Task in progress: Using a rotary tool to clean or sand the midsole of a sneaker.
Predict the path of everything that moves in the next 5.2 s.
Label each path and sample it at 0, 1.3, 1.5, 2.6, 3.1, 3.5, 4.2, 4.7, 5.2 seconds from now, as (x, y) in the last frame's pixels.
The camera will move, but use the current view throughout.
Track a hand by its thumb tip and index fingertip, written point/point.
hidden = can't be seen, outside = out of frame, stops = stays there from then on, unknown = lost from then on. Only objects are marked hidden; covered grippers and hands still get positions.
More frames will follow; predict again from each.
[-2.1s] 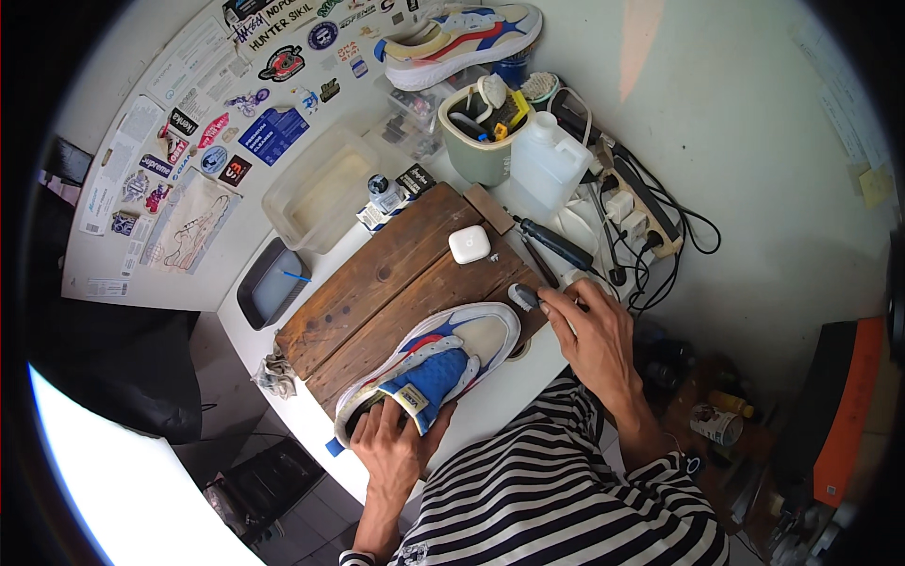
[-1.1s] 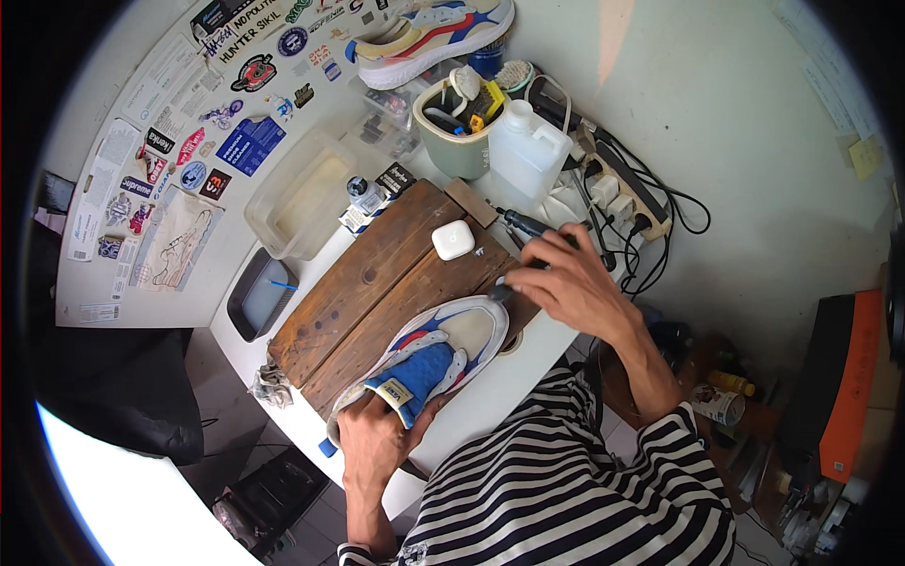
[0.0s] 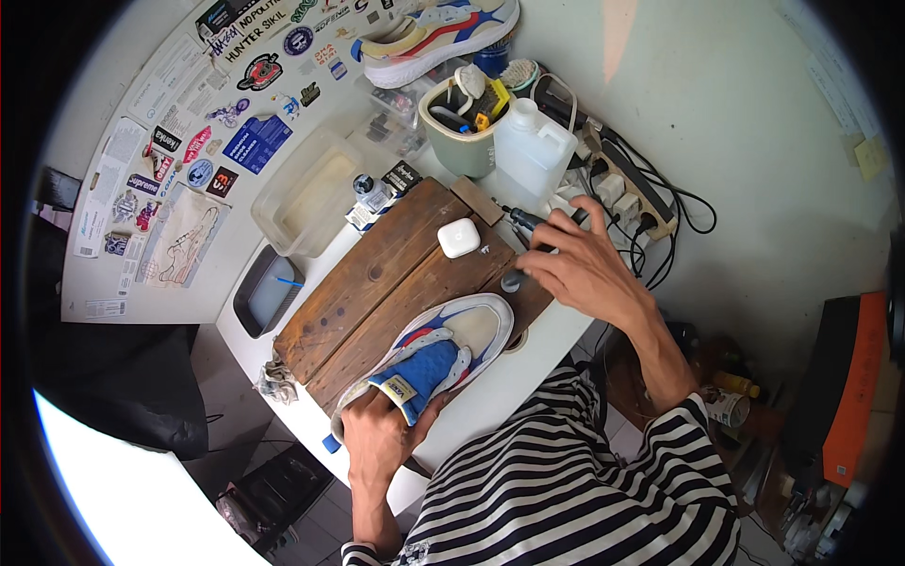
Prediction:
white sneaker with blue and red panels: (426, 361) (406, 354) (405, 359) (406, 357) (417, 356) (424, 379) (440, 394) stops
small black-handled brush: (540, 253) (496, 271) (481, 276) (499, 252) (493, 269) (490, 277) (497, 277) (479, 322) (507, 284)
left hand: (437, 401)/(416, 383) (434, 402)/(432, 373) (439, 403)/(435, 375) (440, 406)/(436, 373) (420, 424)/(394, 394) (397, 333)/(391, 324) (403, 368)/(410, 362) stops
right hand: (524, 291)/(519, 285) (495, 288)/(482, 265) (483, 295)/(470, 273) (493, 252)/(492, 244) (490, 274)/(488, 263) (482, 285)/(480, 270) (493, 292)/(481, 278) (485, 325)/(465, 316) (494, 319)/(476, 305)

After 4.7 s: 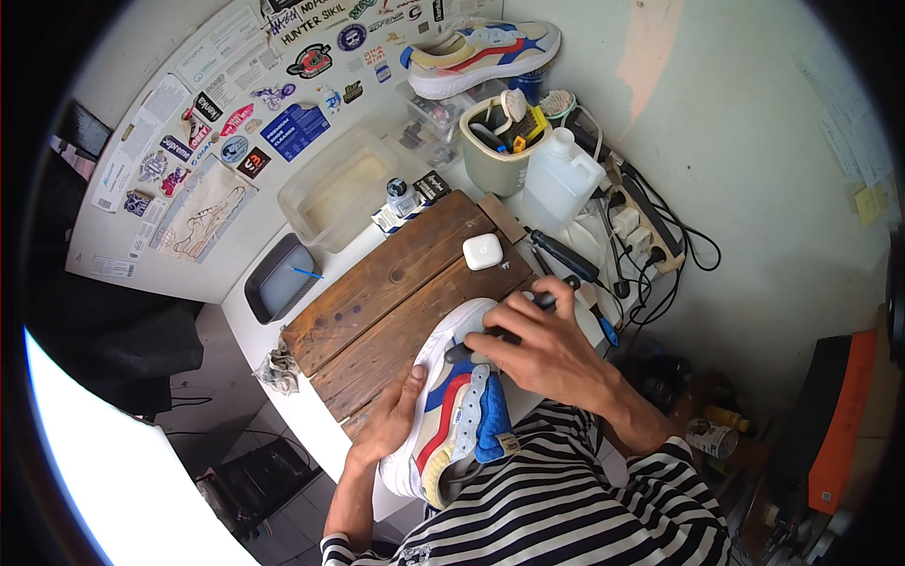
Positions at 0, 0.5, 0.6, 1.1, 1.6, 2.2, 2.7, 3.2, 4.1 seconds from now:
small black-handled brush: (498, 333) (528, 300) (503, 334) (508, 325) (553, 288) (558, 287) (519, 308) (509, 305) (531, 305)
right hand: (503, 336)/(487, 325) (511, 332)/(497, 316) (505, 338)/(491, 323) (505, 339)/(491, 324) (525, 317)/(514, 297) (532, 313)/(523, 291) (515, 329)/(504, 312) (506, 314)/(500, 301) (515, 321)/(511, 306)

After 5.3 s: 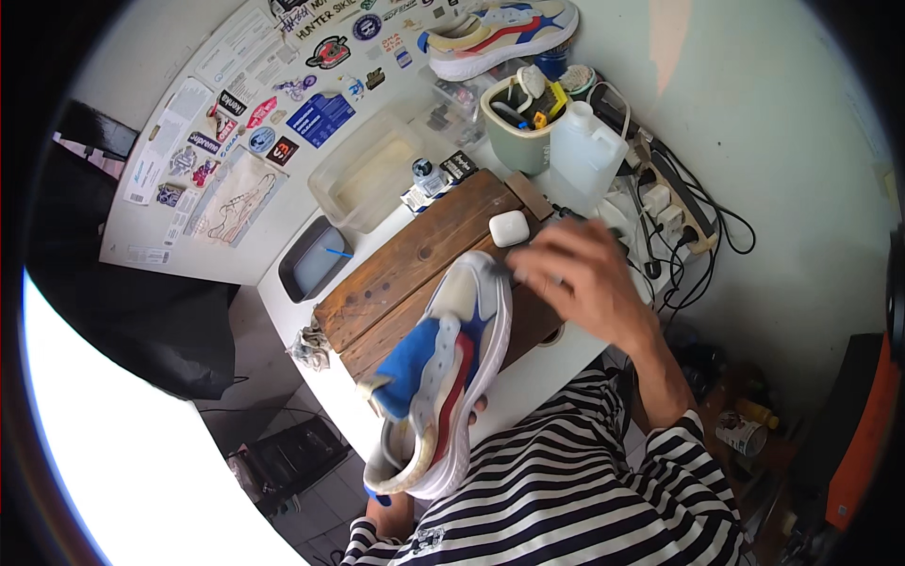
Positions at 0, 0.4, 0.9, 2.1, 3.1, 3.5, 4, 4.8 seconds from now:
white sneaker with blue and red panels: (440, 375) (435, 295) (403, 273) (477, 322) (477, 347) (478, 347) (477, 347) (414, 316)
small black-handled brush: (534, 262) (553, 276) (584, 299) (545, 282) (535, 310) (548, 261) (537, 280) (527, 270)
left hand: (398, 347)/(452, 339) (385, 277)/(429, 249) (345, 274)/(377, 235) (441, 331)/(445, 297) (444, 343)/(457, 327) (443, 340)/(455, 326) (440, 343)/(451, 326) (403, 378)/(403, 347)
right hand: (547, 252)/(541, 239) (542, 282)/(541, 259) (577, 298)/(585, 277) (548, 303)/(534, 293) (556, 292)/(541, 285) (548, 303)/(532, 298) (543, 309)/(532, 303) (497, 295)/(519, 248)

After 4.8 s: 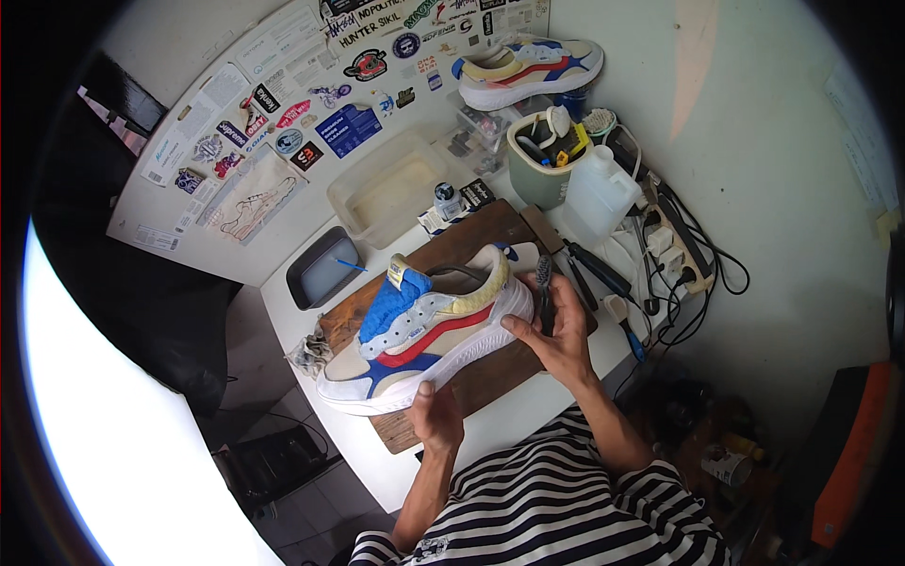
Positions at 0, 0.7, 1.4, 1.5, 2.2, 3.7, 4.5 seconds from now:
white sneaker with blue and red panels: (424, 333) (395, 362) (436, 389) (439, 388) (495, 375) (409, 345) (409, 345)
small black-handled brush: (544, 297) (591, 282) (579, 273) stops
dark blue rotary tool: (598, 269) (598, 269) (602, 258) (601, 260) (625, 277) (590, 324) (567, 298)
left hand: (407, 392)/(408, 362) (296, 394)/(321, 349) (350, 333)/(395, 315) (354, 332)/(400, 315) (447, 327)/(483, 337) (566, 350)/(555, 319) (527, 302)/(533, 298)
right hand: (509, 319)/(532, 276) (602, 312)/(604, 286) (602, 279)/(610, 267) (601, 280)/(609, 267) (615, 310)/(634, 278) (586, 359)/(580, 323) (624, 303)/(628, 292)

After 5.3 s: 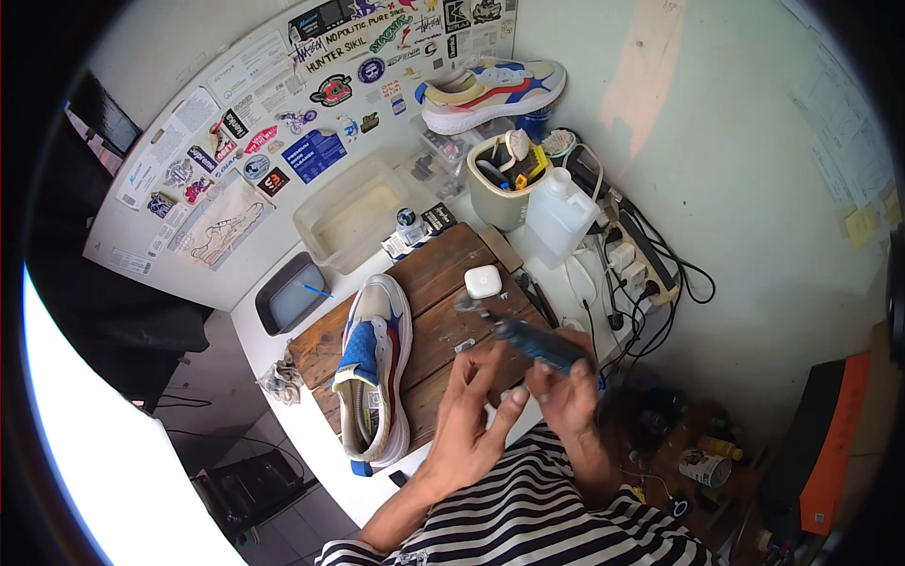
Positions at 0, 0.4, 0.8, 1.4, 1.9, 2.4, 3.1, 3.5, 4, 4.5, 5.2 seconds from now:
white sneaker with blue and red panels: (373, 371) (372, 370) (385, 369) (438, 373) (484, 403) (494, 414) (491, 423) stops
dark blue rotary tool: (542, 344) (592, 326) (503, 310) (524, 313) (591, 318) (573, 329) (556, 335) (564, 336) (555, 337) (554, 348) (556, 350)
left hand: (516, 395)/(507, 365) (314, 364)/(325, 360) (336, 352)/(345, 345) (383, 354)/(416, 331) (454, 353)/(491, 353) (443, 349)/(490, 351) (430, 356)/(476, 359) (431, 355)/(474, 365) (436, 357)/(473, 376) stops
right hand: (582, 371)/(556, 329) (633, 327)/(600, 305) (542, 310)/(503, 302) (560, 324)/(527, 295) (620, 331)/(599, 311) (627, 334)/(570, 309) (610, 337)/(554, 316) (589, 338)/(555, 315) (584, 335)/(548, 316) (555, 347)/(540, 329) (554, 350)/(538, 335)

